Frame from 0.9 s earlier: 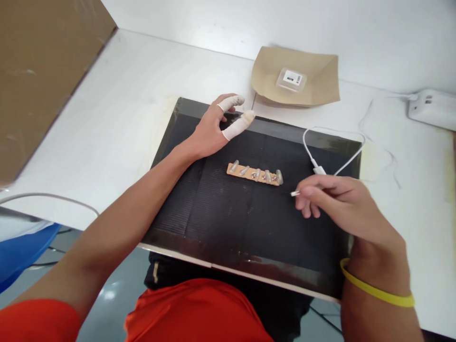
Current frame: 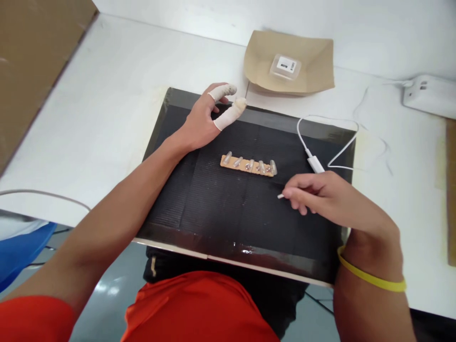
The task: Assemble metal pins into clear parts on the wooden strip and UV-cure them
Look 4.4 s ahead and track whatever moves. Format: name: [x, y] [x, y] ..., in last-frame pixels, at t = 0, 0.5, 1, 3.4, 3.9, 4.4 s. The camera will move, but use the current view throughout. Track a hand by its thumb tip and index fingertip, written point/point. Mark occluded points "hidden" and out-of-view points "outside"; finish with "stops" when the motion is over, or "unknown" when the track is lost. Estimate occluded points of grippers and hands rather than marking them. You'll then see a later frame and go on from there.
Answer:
small thin metal stick: [281, 196] [290, 204] [300, 175] hidden hidden hidden
right hand: [284, 188]/[294, 202] [284, 193]/[303, 214] [301, 162]/[302, 187] unknown

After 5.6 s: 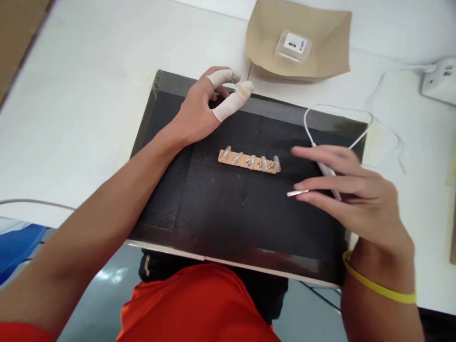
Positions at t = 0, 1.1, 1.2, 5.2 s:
small thin metal stick: [296, 193] [297, 168] [293, 192] hidden
right hand: [296, 189]/[291, 190] [302, 171]/[295, 171] [295, 185]/[289, 188] unknown

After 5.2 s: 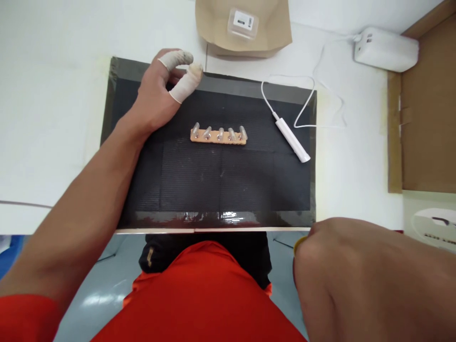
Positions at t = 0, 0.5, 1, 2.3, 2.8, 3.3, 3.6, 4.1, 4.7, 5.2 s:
small thin metal stick: hidden hidden [272, 268] [261, 148] [265, 143] [263, 130] [258, 143] [259, 134] [256, 153] [254, 156]
left hand: [201, 74]/[199, 63] [198, 74]/[196, 64] [202, 73]/[199, 65] [199, 72]/[199, 60] [202, 81]/[198, 66] [204, 84]/[202, 68] [204, 83]/[200, 71] [205, 82]/[201, 69] stops

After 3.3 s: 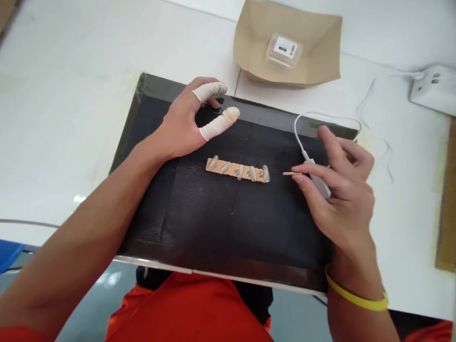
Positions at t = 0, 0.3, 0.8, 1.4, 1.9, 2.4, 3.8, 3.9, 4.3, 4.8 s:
small thin metal stick: [291, 174] [284, 192] [287, 181] [280, 202] [278, 208] [278, 190] [266, 173] [250, 195] [257, 179] [257, 172]
left hand: [233, 116]/[233, 96] [233, 116]/[231, 99] [235, 115]/[231, 96] [235, 116]/[232, 97] [236, 113]/[231, 99] [237, 114]/[232, 98] [214, 80]/[216, 81] [213, 79]/[217, 85] [194, 61]/[210, 83] [237, 115]/[234, 120]
right hand: [294, 175]/[289, 171] [286, 191]/[279, 190] [289, 179]/[282, 179] [279, 196]/[275, 198] [279, 203]/[271, 207] [282, 190]/[274, 189] [271, 174]/[264, 172] [258, 188]/[249, 190] [265, 176]/[261, 174] [267, 171]/[263, 169]

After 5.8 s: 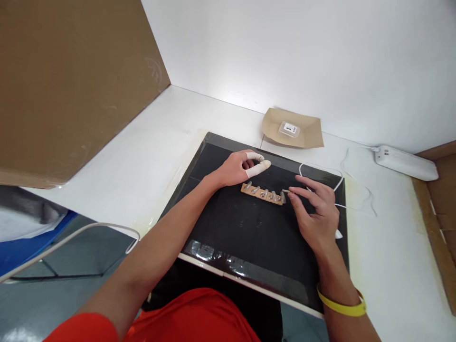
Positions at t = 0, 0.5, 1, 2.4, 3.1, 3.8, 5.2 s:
small thin metal stick: [286, 191] [279, 194] [291, 191] [284, 193] [270, 196] [261, 197] hidden
right hand: [290, 192]/[288, 188] [284, 194]/[280, 191] [296, 194]/[292, 192] [288, 194]/[284, 192] [277, 194]/[272, 192] [269, 196]/[263, 193] [258, 202]/[250, 201]

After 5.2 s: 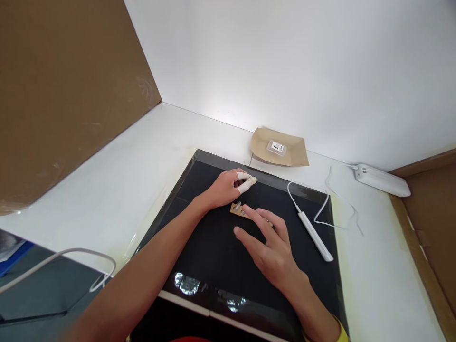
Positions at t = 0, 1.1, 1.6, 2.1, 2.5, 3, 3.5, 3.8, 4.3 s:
small thin metal stick: hidden [288, 217] [290, 218] [282, 234] [289, 223] [283, 222] [273, 229] [277, 214] [254, 229]
left hand: [255, 182]/[254, 184] [250, 168]/[246, 170] [246, 170]/[243, 165] [247, 171]/[244, 166] [251, 172]/[248, 168] [253, 172]/[250, 183] [255, 174]/[254, 181] [257, 176]/[257, 178] [262, 182]/[257, 179]
right hand: [249, 225]/[241, 225] [295, 217]/[288, 214] [298, 221]/[287, 216] [287, 233]/[278, 225] [297, 225]/[284, 216] [289, 221]/[284, 218] [279, 225]/[274, 223] [279, 219]/[275, 212] [264, 227]/[258, 226]

